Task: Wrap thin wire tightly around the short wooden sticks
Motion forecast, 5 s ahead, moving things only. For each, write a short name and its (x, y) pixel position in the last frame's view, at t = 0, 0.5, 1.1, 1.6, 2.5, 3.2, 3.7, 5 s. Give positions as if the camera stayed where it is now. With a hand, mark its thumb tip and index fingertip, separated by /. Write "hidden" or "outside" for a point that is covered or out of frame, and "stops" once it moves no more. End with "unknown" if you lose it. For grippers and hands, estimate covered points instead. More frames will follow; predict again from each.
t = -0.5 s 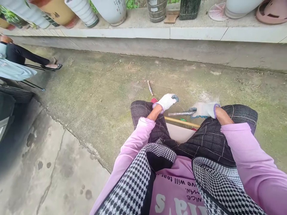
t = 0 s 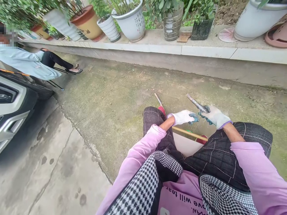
thick wooden stick wrapped with wire: (200, 107) (200, 108) (191, 125) (195, 130) (218, 97) (218, 101) (216, 99) (214, 98)
left hand: (193, 121)/(197, 124) (190, 121)/(194, 122) (185, 120)/(188, 120) (191, 115)/(190, 116) (193, 101)/(192, 109) (192, 108)/(190, 108) (192, 106)/(189, 106) (191, 110)/(188, 110)
right hand: (196, 115)/(200, 114) (199, 113)/(199, 112) (196, 131)/(201, 130) (202, 135)/(207, 133) (212, 108)/(210, 106) (210, 114)/(211, 111) (200, 110)/(207, 108) (198, 108)/(206, 108)

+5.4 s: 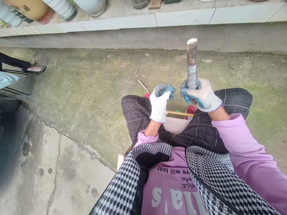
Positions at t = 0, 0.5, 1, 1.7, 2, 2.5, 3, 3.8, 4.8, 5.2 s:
thick wooden stick wrapped with wire: (192, 74) (207, 67) (202, 70) (197, 77) (183, 91) (189, 83) (206, 72) (203, 76) (192, 84) (198, 78)
left hand: (173, 86)/(168, 88) (176, 91)/(174, 90) (178, 85)/(177, 87) (174, 88)/(170, 90) (173, 83)/(169, 87) (176, 87)/(172, 88) (170, 83)/(169, 88) (175, 86)/(171, 91) (172, 98)/(174, 94) (178, 101)/(180, 89)
right hand: (176, 91)/(184, 88) (186, 88)/(190, 85) (184, 95)/(189, 90) (178, 95)/(183, 91) (175, 103)/(183, 94) (176, 97)/(184, 96) (186, 90)/(195, 91) (185, 92)/(188, 90) (176, 98)/(182, 95) (179, 93)/(184, 93)

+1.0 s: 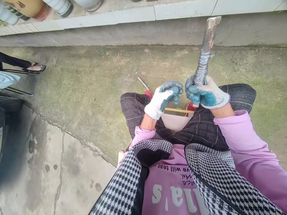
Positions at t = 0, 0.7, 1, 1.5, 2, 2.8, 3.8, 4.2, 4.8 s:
thick wooden stick wrapped with wire: (203, 66) (197, 73) (184, 87) (189, 80) (207, 67) (204, 71) (192, 81) (199, 73) (183, 88)
left hand: (178, 81)/(177, 84) (174, 85)/(170, 87) (173, 79)/(169, 84) (176, 83)/(172, 85) (170, 80)/(169, 85) (175, 83)/(170, 88) (172, 95)/(174, 91) (178, 98)/(180, 86) (170, 91)/(166, 90)
right hand: (184, 92)/(189, 87) (178, 93)/(183, 88) (175, 101)/(183, 91) (175, 95)/(184, 93) (186, 87)/(196, 88) (185, 89)/(189, 87) (175, 95)/(182, 92) (179, 90)/(185, 90) (175, 101)/(181, 98)

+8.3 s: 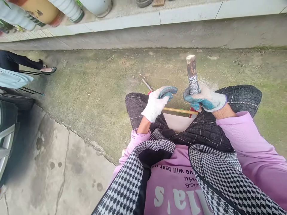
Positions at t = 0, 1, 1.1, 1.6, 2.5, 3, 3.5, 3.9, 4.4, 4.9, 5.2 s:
thick wooden stick wrapped with wire: (194, 82) (197, 78) (197, 81) (204, 73) (235, 39) (248, 33) (225, 39) (184, 51) (189, 63) (193, 55) (188, 62)
left hand: (168, 97)/(174, 91) (166, 86)/(165, 86) (166, 87)/(165, 86) (171, 98)/(176, 92) (167, 81)/(166, 81) (153, 83)/(153, 82) (156, 81)/(160, 75) (180, 78)/(182, 73) (178, 77)/(178, 78) (175, 80)/(176, 81) (178, 88)/(179, 89)
right hand: (182, 101)/(188, 98) (184, 96)/(183, 91) (184, 97)/(184, 92) (188, 92)/(188, 88) (207, 52)/(215, 53) (223, 47)/(232, 45) (205, 54)/(214, 51) (172, 66)/(179, 64) (188, 73)/(187, 66) (188, 68)/(198, 62) (190, 70)/(195, 68)

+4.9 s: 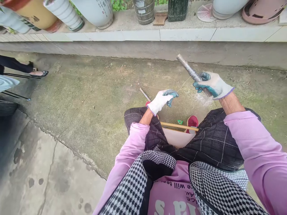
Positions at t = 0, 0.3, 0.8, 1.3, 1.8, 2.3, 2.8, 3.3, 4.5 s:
thick wooden stick wrapped with wire: (194, 75) (188, 79) (179, 118) (183, 81) (184, 99) (180, 108) (184, 81) (183, 100) (185, 83)
left hand: (176, 96)/(176, 97) (178, 104)/(179, 105) (174, 106)/(176, 106) (177, 103)/(179, 104) (176, 104)/(177, 105) (173, 102)/(175, 102) (177, 103)/(179, 104) (177, 105)/(178, 106) (176, 101)/(178, 101)
right hand: (188, 86)/(197, 80) (190, 86)/(194, 84) (184, 120)/(192, 115) (184, 87)/(189, 91) (190, 103)/(196, 101) (185, 112)/(189, 110) (183, 91)/(187, 92) (184, 103)/(192, 101) (182, 91)/(190, 91)

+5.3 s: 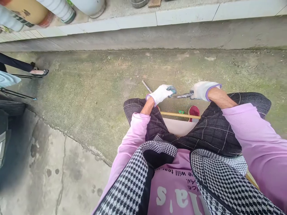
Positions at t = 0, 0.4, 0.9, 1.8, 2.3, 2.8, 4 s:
thick wooden stick wrapped with wire: (185, 96) (176, 73) (183, 93) (175, 103) (180, 66) (184, 98) (176, 81)
left hand: (173, 92)/(175, 93) (177, 92)/(180, 94) (175, 94)/(176, 97) (157, 76)/(159, 75) (171, 104)/(172, 107) (167, 97)/(168, 99) (170, 95)/(172, 89)
right hand: (188, 100)/(193, 96) (178, 84)/(184, 83) (189, 96)/(193, 95) (184, 106)/(187, 103) (179, 76)/(184, 78) (185, 102)/(190, 100) (178, 89)/(183, 87)

